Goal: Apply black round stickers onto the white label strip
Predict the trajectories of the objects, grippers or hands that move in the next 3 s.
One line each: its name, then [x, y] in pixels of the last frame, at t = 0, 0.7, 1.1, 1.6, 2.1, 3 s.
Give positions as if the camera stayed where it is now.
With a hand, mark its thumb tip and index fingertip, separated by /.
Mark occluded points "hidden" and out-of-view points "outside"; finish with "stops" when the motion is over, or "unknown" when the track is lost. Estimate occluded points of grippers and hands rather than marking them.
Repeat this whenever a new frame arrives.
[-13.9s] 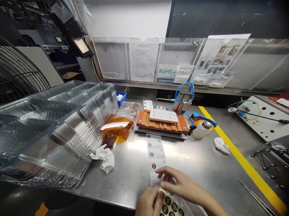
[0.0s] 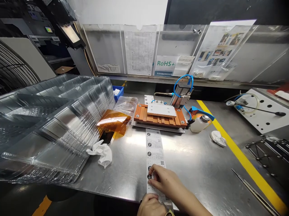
yellow sheet of black round stickers: hidden [168, 211] [169, 215] outside outside hidden
black round sticker: [149, 176] [150, 182] [150, 180] [149, 176] stops
black round sticker: hidden hidden hidden [172, 206] [167, 208] [150, 192]
right hand: [152, 182]/[150, 176] [152, 182]/[152, 184] [153, 178]/[151, 168] [175, 210]/[174, 207] [173, 204]/[172, 206] [151, 194]/[152, 194]

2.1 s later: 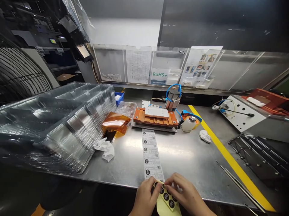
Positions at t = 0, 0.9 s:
black round sticker: [162, 190] [148, 178]
left hand: [160, 183]/[159, 191] [170, 214]/[167, 215]
right hand: [166, 185]/[166, 189] [149, 179]/[149, 180]

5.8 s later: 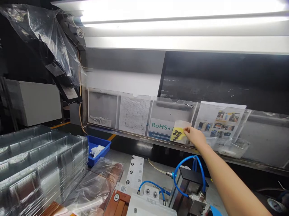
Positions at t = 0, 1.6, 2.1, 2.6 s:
white label strip: [135, 172] hidden hidden outside

